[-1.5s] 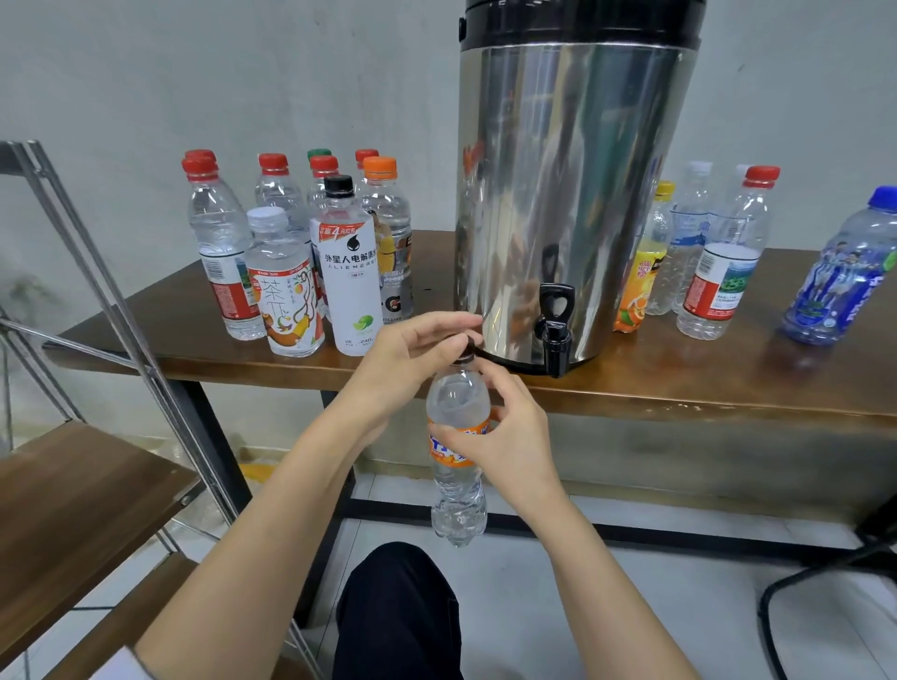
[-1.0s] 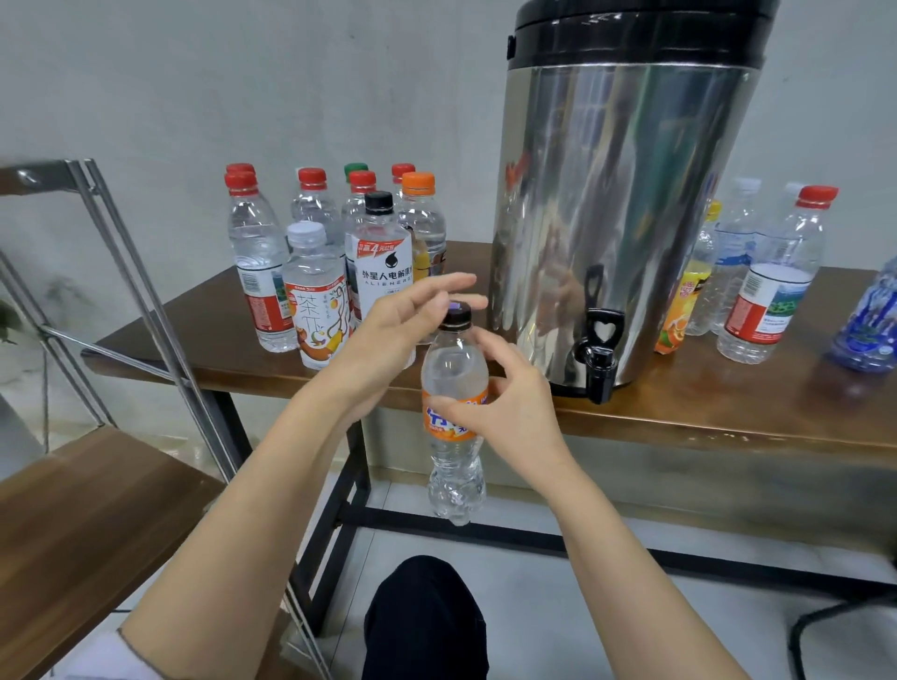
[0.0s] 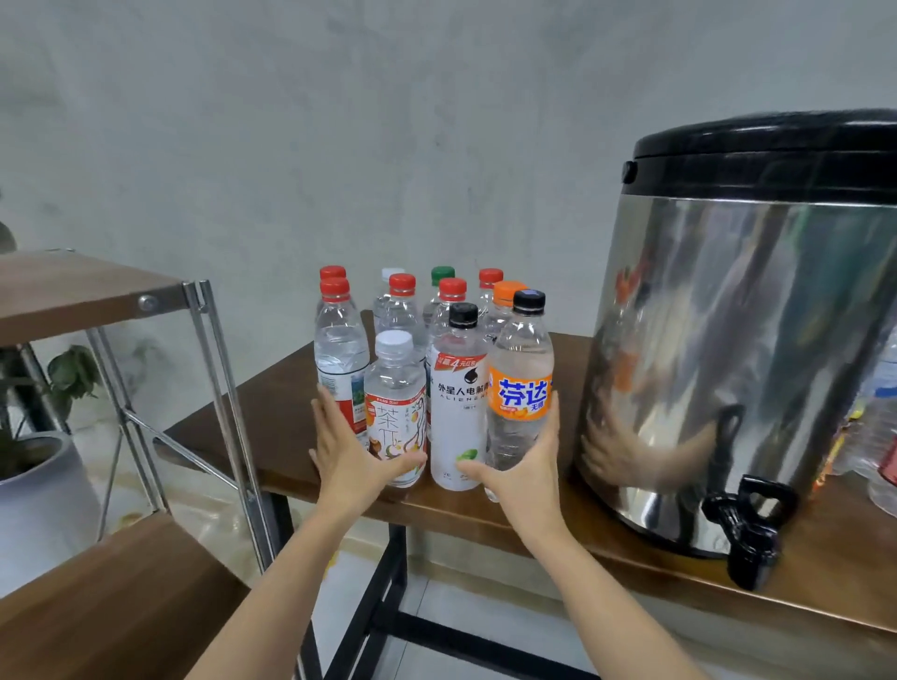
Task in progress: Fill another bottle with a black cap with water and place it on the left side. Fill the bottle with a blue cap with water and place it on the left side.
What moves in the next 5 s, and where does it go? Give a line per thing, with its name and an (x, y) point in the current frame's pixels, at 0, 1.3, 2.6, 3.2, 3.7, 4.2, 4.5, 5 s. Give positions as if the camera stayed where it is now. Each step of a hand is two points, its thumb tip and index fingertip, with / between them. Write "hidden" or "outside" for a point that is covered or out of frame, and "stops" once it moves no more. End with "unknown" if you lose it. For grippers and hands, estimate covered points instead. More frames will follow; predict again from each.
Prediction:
black-capped Fanta bottle: (519, 397) (483, 352) (488, 359) stops
blue sports drink bottle: outside outside outside outside outside outside outside (825, 679)
white-capped tea bottle: (397, 409) (388, 368) (400, 378) stops
black-capped white-label bottle: (460, 398) (435, 358) (447, 366) stops
red-capped, red-label water bottle: (343, 365) (347, 336) (384, 373) stops
left hand: (427, 452)/(317, 382) (422, 409)/(330, 355) outside outside outside outside outside (828, 528)/(847, 471)
right hand: (451, 469)/(544, 391) (429, 406)/(510, 356) outside outside outside outside (884, 661)/outside outside/(862, 547)

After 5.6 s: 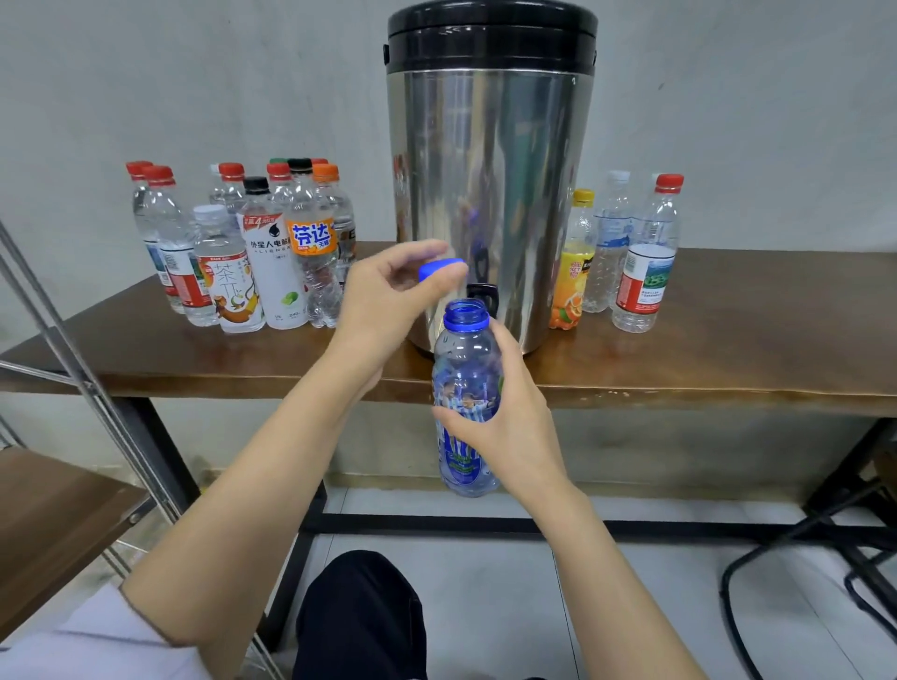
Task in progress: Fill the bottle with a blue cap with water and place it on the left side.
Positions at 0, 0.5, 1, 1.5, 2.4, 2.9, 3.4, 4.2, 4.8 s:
blue sports drink bottle: (468, 398) (501, 399) (525, 435) (486, 438) (477, 422) (489, 416) stops
blue bottle cap: (440, 271) (376, 352) stops
black dispenser tap lever: (482, 296) (482, 296) (482, 296) (483, 302) (459, 338) (461, 328) stops
left hand: (453, 270)/(444, 246) (391, 352)/(372, 336) (478, 288)/(479, 249) (482, 307)/(483, 291) (473, 339)/(473, 333) (453, 336)/(464, 335) stops
right hand: (431, 411)/(485, 316) (466, 414)/(525, 330) (495, 440)/(550, 374) (459, 444)/(506, 375) (444, 419)/(509, 366) (461, 426)/(512, 365) (460, 429)/(511, 367) (455, 430)/(508, 367) (454, 434)/(506, 368)

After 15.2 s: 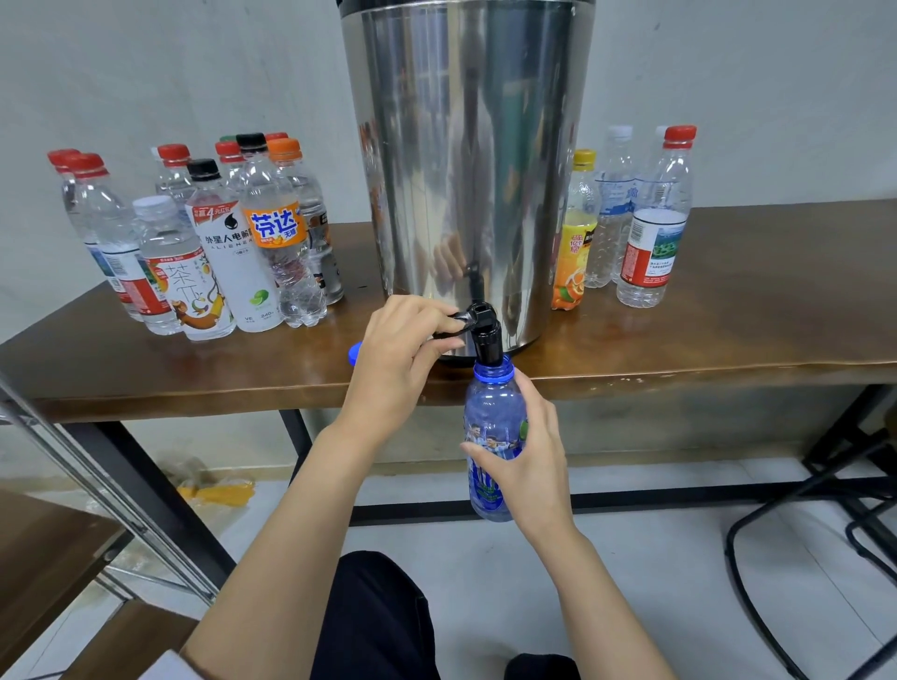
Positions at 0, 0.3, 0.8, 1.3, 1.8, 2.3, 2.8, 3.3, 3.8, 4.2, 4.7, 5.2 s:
blue sports drink bottle: (495, 439) (492, 438) (488, 440) (487, 454) (459, 478) (433, 481) (410, 472) (399, 465) (394, 451) (358, 388) (231, 298) (97, 280)
blue bottle cap: (355, 353) (359, 355) (365, 357) (369, 359) (437, 378) (421, 382) (400, 373) (387, 365) (378, 355) (347, 287) (193, 206) (38, 196)
black dispenser tap lever: (460, 322) (459, 310) (477, 290) stops
left hand: (453, 334)/(457, 327) (464, 312)/(461, 313) (396, 279)/(393, 262) (373, 364)/(368, 339) (448, 381)/(449, 351) (422, 379)/(436, 345) (398, 350)/(420, 346) (408, 341)/(419, 332) (399, 334)/(392, 320) (317, 318)/(310, 289) (304, 343)/(234, 300) (180, 309)/(46, 298)
right hand: (462, 447)/(510, 371) (461, 444)/(509, 368) (459, 443)/(505, 367) (458, 457)/(503, 379) (433, 474)/(473, 387) (407, 476)/(445, 378) (384, 473)/(426, 368) (380, 464)/(417, 361) (375, 452)/(412, 349) (347, 400)/(385, 294) (261, 296)/(281, 233) (273, 335)/(294, 301)

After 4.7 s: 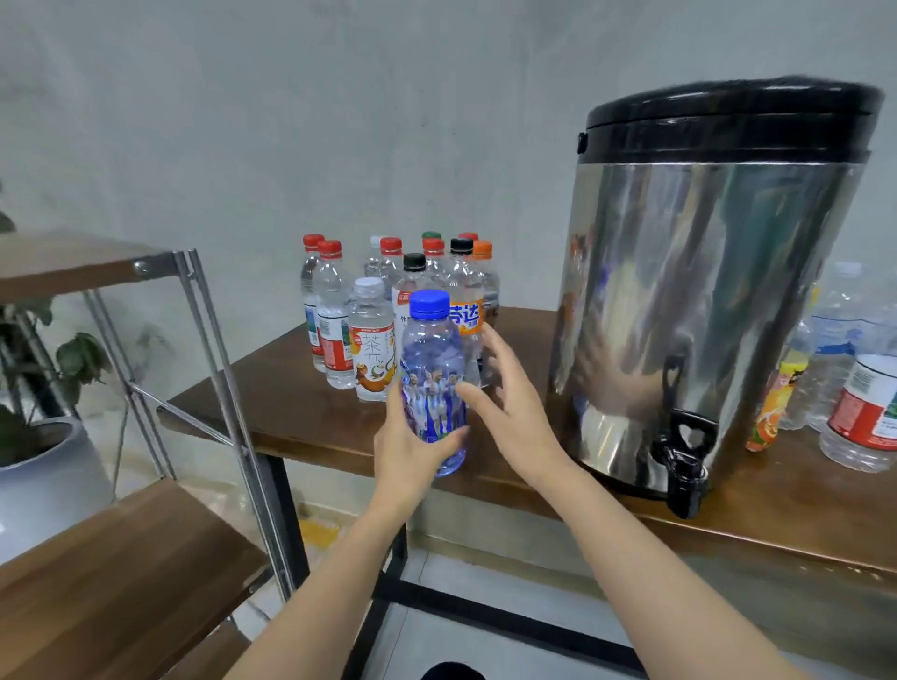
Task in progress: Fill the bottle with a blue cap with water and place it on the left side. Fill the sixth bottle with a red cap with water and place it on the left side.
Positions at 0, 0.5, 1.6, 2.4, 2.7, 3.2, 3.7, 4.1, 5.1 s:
blue sports drink bottle: (433, 384) (318, 343) (362, 370) stops
blue bottle cap: (429, 304) (308, 276) (321, 279) stops
red-capped, red-label water bottle: (869, 393) (869, 393) (869, 393) (869, 393) outside (896, 381) (896, 476) (820, 560) (671, 652)
red bottle cap: outside outside outside outside outside outside outside outside (772, 499)
left hand: (473, 432)/(415, 376) (363, 372)/(276, 347) (579, 412)/(566, 364) (852, 466)/(840, 422) (825, 468)/(824, 434) (859, 478)/(842, 425) outside/(851, 406) (879, 614)/(817, 480) (753, 679)/(692, 588)
right hand: (453, 385)/(477, 328) (445, 417)/(459, 383) (613, 479)/(603, 445) outside (864, 385)/outside (863, 391)/outside (896, 486)/outside outside/(892, 445) (769, 508)/(741, 483)

